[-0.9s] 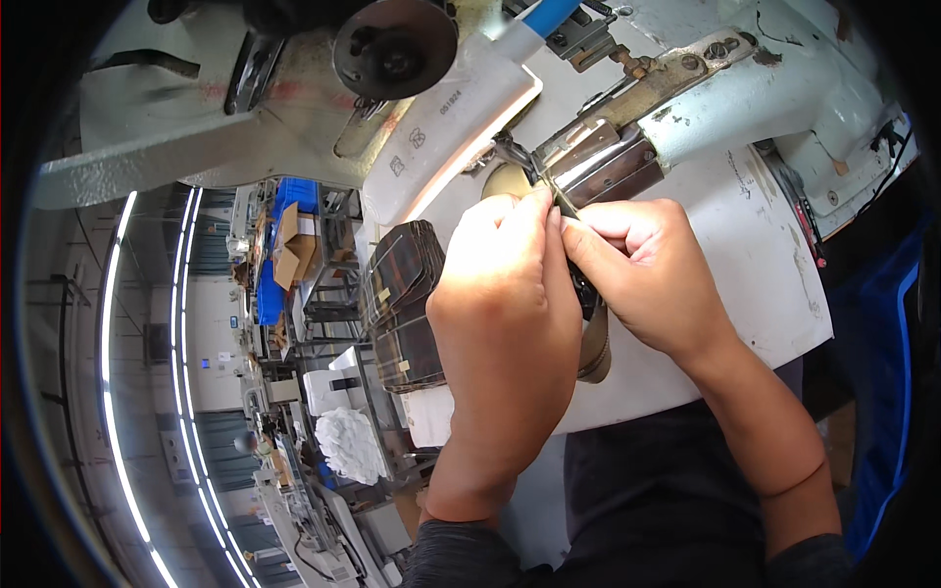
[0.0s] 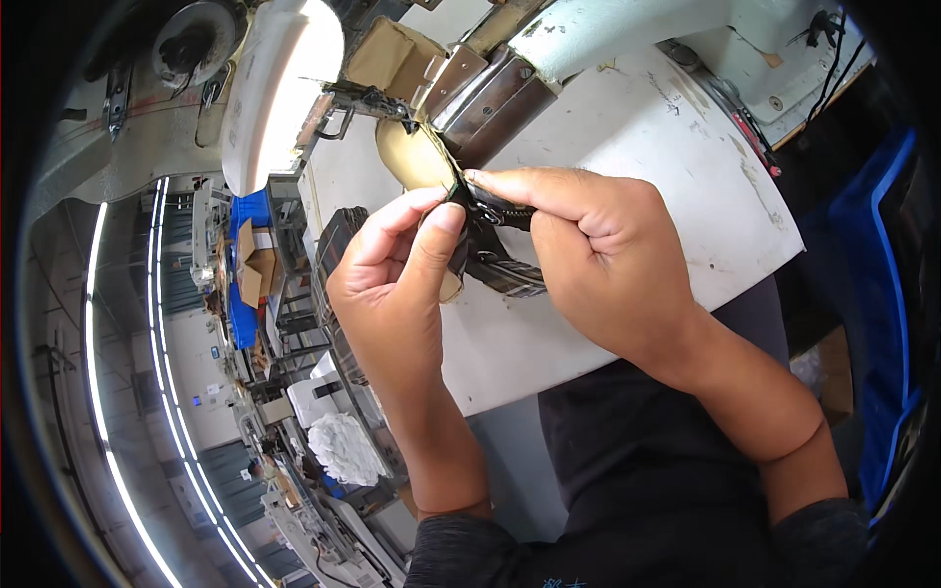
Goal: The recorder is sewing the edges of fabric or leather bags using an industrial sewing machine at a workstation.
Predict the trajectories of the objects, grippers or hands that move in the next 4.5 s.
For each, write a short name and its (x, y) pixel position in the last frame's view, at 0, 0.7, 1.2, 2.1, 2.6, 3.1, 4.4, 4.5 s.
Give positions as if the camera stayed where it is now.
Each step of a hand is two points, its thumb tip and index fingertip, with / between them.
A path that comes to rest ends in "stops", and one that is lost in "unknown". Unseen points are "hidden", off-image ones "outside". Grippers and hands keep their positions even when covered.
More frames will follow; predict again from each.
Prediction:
plaid zippered bag with tan lining: (463, 213) (469, 185) (469, 196) (454, 214) (436, 216) (437, 223) (431, 213) (430, 211)
left hand: (447, 210)/(431, 182) (473, 199)/(464, 167) (437, 161)/(431, 136) (416, 186)/(422, 148) (400, 178)/(416, 143) (406, 179)/(422, 150) (499, 257)/(485, 217) (501, 265)/(484, 220)
right hand: (551, 205)/(484, 175) (544, 194)/(483, 160) (511, 213)/(466, 155) (457, 190)/(468, 222) (446, 178)/(494, 217) (454, 172)/(485, 216) (515, 231)/(503, 234) (520, 238)/(506, 239)

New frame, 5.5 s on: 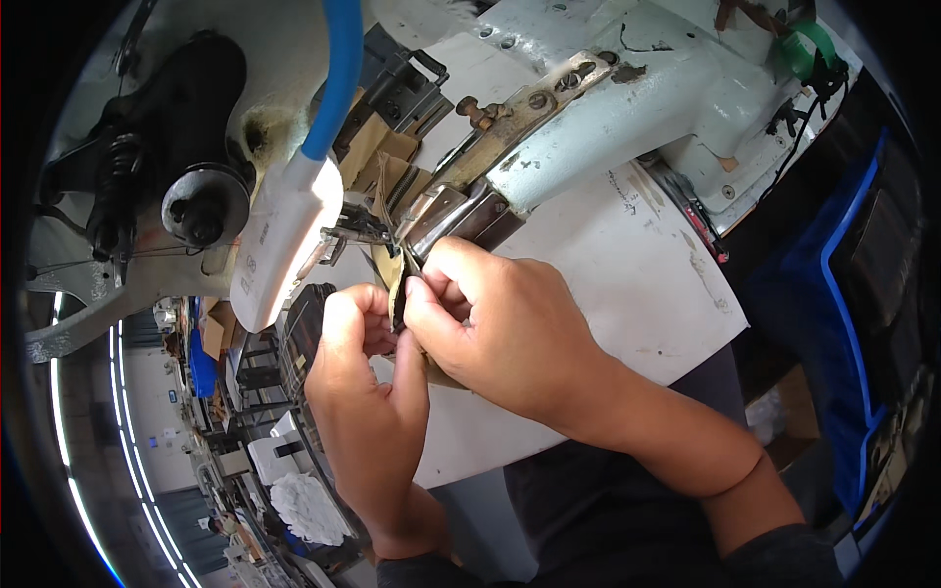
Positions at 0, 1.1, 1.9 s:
left hand: (409, 332)/(384, 304) (390, 283)/(365, 253) (395, 294)/(389, 263)
right hand: (420, 293)/(441, 300) (431, 283)/(443, 291) (445, 305)/(475, 315)

